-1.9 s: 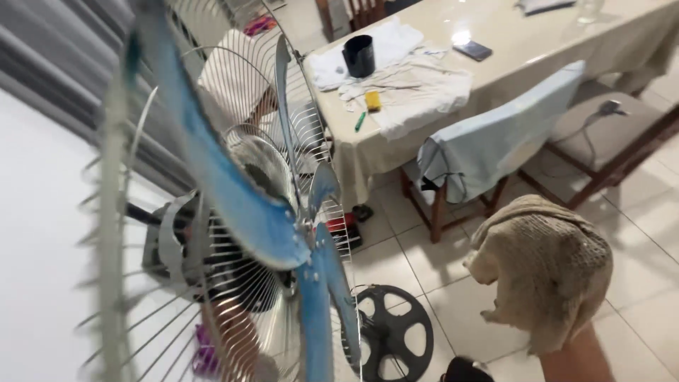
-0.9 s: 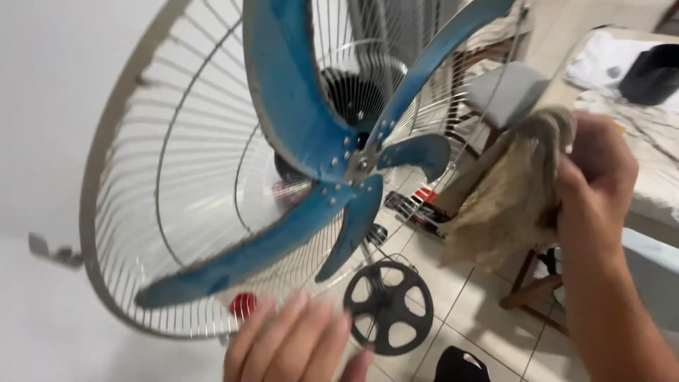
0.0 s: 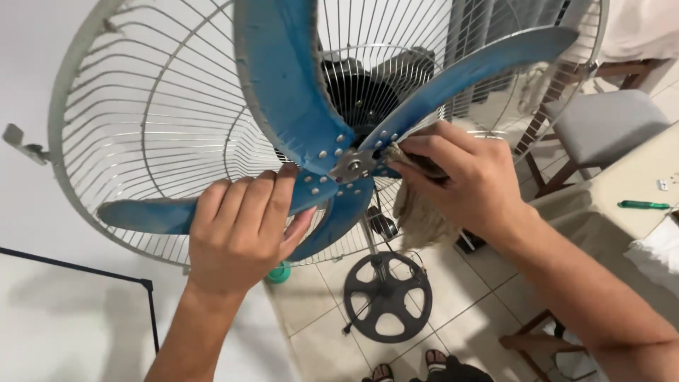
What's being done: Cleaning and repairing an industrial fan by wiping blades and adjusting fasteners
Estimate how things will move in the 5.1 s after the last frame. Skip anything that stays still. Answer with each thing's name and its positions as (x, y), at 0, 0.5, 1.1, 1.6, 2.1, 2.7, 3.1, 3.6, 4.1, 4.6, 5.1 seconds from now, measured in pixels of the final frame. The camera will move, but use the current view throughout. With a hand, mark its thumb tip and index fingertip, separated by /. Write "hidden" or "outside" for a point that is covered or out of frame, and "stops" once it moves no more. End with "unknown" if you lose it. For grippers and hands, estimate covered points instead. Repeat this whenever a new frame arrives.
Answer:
dirty beige cleaning rag: (422, 207) (440, 197) (457, 203) (457, 215) (453, 226) (443, 241) (468, 266) (450, 306) (453, 321) (399, 220) (388, 214)
pedestal fan with five blue blades: (354, 166) (354, 161) (355, 166) (347, 169) (344, 167) (340, 166) (334, 170) (352, 164) (352, 164) (352, 164) (358, 167)
left hand: (318, 205)/(288, 169) (316, 207)/(285, 171) (317, 215)/(281, 179) (311, 215)/(271, 182) (308, 215)/(270, 179) (306, 213)/(268, 176) (308, 209)/(256, 182) (417, 278)/(419, 276) (415, 274)/(412, 268) (346, 238)/(320, 220) (346, 237)/(336, 219)
right hand: (391, 164)/(407, 148) (420, 158)/(436, 146) (458, 165)/(461, 158) (460, 176)/(459, 177) (456, 188)/(454, 191) (440, 211)/(441, 215) (487, 231)/(468, 231) (472, 264)/(453, 267) (427, 324)/(426, 324) (372, 212)/(378, 218) (379, 193)/(383, 205)

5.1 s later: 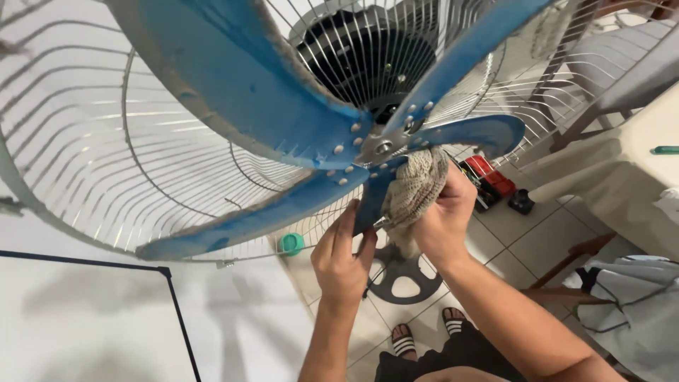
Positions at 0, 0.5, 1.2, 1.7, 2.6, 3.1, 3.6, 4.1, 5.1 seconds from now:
dirty beige cleaning rag: (414, 193) (410, 205) (396, 224) (407, 220) (383, 247) (407, 285) (411, 309) (393, 339) (378, 233)
pedestal fan with five blue blades: (383, 146) (386, 141) (384, 138) (392, 134) (388, 138) (396, 142) (396, 142) (396, 142) (389, 148)
left hand: (368, 219)/(356, 203) (369, 216)/(357, 204) (371, 215)/(356, 203) (349, 242)/(345, 236) (358, 231)/(357, 229) (374, 274)/(381, 259) (383, 335)/(397, 322) (393, 332)/(391, 328) (379, 190)/(367, 170)
right hand: (403, 171)/(407, 184) (398, 183)/(404, 197) (385, 210)/(391, 217) (395, 203)/(402, 213) (358, 239)/(368, 242) (392, 271)/(383, 271) (418, 285)/(401, 297) (411, 308)/(396, 307) (404, 187)/(402, 181)

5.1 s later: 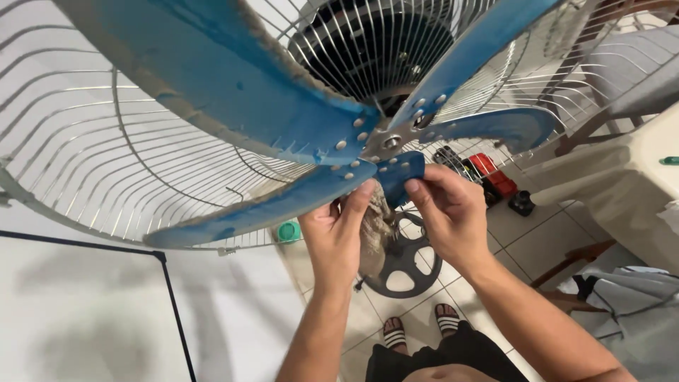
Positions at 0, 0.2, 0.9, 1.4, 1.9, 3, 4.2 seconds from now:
dirty beige cleaning rag: (373, 228) (375, 228) (373, 225) (365, 237) (353, 254) (351, 304) (603, 276)
pedestal fan with five blue blades: (390, 142) (389, 144) (390, 143) (391, 137) (397, 131) (420, 126) (339, 153)
left hand: (378, 184)/(366, 163) (380, 178)/(369, 162) (379, 185)/(371, 169) (373, 208)/(366, 215) (355, 234)/(342, 239) (328, 301)/(342, 285) (399, 175)/(389, 178)
right hand: (404, 182)/(402, 176) (405, 180)/(401, 178) (405, 178)/(402, 177) (407, 178)/(401, 174) (404, 177)/(401, 173) (366, 335)/(352, 278) (625, 269)/(604, 244)

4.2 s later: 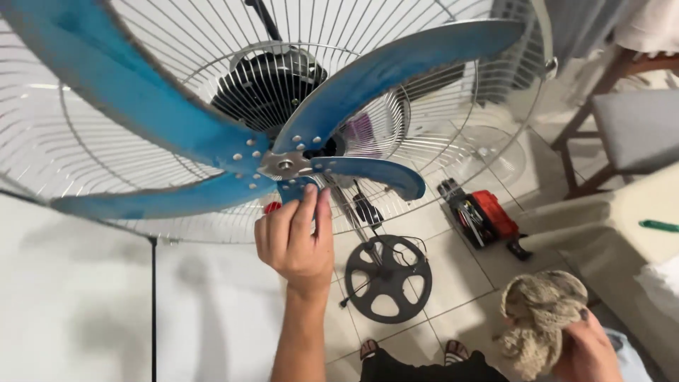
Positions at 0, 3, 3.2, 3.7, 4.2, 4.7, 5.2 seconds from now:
pedestal fan with five blue blades: (285, 164) (264, 181) (263, 185) (267, 186) (273, 181) (275, 185) (273, 188)
left hand: (326, 189)/(312, 189) (344, 206)/(288, 201) (354, 205)/(293, 200) (354, 207)/(300, 198) (356, 200)/(299, 194) (354, 203)/(302, 195) (355, 210)/(303, 194)
right hand: (558, 314)/(546, 288) (621, 260)/(606, 253) (476, 278)/(451, 265) (350, 178)/(335, 177) (333, 181)/(329, 178) (333, 174)/(325, 176) (330, 187)/(315, 186)

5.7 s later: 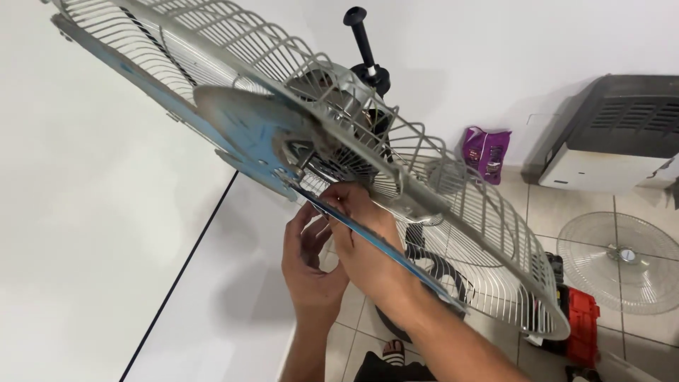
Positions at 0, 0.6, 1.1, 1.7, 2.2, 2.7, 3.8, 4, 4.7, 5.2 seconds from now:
pedestal fan with five blue blades: (289, 180) (286, 181) (283, 181) (281, 182) (283, 182) (275, 188) (236, 187) (220, 194) (219, 208) (291, 184)
left hand: (351, 247)/(313, 203) (349, 248)/(313, 205) (350, 250)/(307, 209) (348, 250)/(306, 208) (349, 249)/(305, 207) (348, 255)/(308, 213) (287, 208)/(298, 196) (282, 213)/(287, 200) (269, 277)/(260, 249) (329, 254)/(312, 215)
right hand: (335, 206)/(327, 200) (328, 215)/(316, 208) (330, 208)/(326, 208) (327, 210)/(311, 196) (324, 209)/(319, 210) (337, 236)/(336, 235) (329, 286)/(322, 271) (328, 299)/(324, 290) (325, 324)/(338, 337) (359, 248)/(353, 237)

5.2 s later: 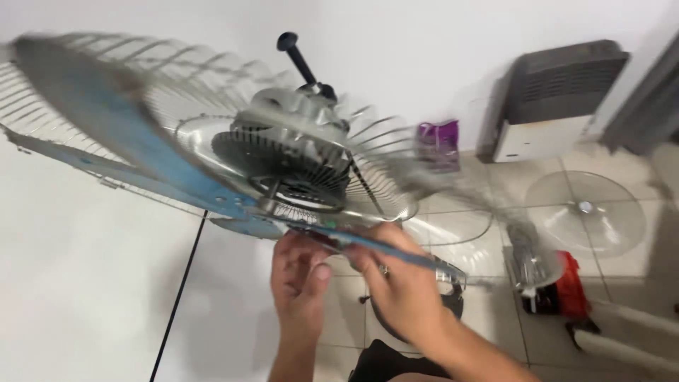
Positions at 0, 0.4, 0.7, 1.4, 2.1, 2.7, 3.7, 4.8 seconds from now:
pedestal fan with five blue blades: (267, 207) (306, 204) (318, 199) (303, 183) (304, 184) (268, 175) hidden (307, 184)
left hand: (323, 269)/(297, 234) (343, 255)/(341, 228) (352, 248)/(352, 225) (342, 239)/(337, 221) (342, 239)/(341, 222) (376, 272)/(340, 233) unknown
right hand: (353, 252)/(345, 243) (361, 236)/(360, 230) (356, 230)/(369, 228) (368, 238)/(359, 218) (345, 232)/(352, 248) outside outside (390, 275)/(402, 266)

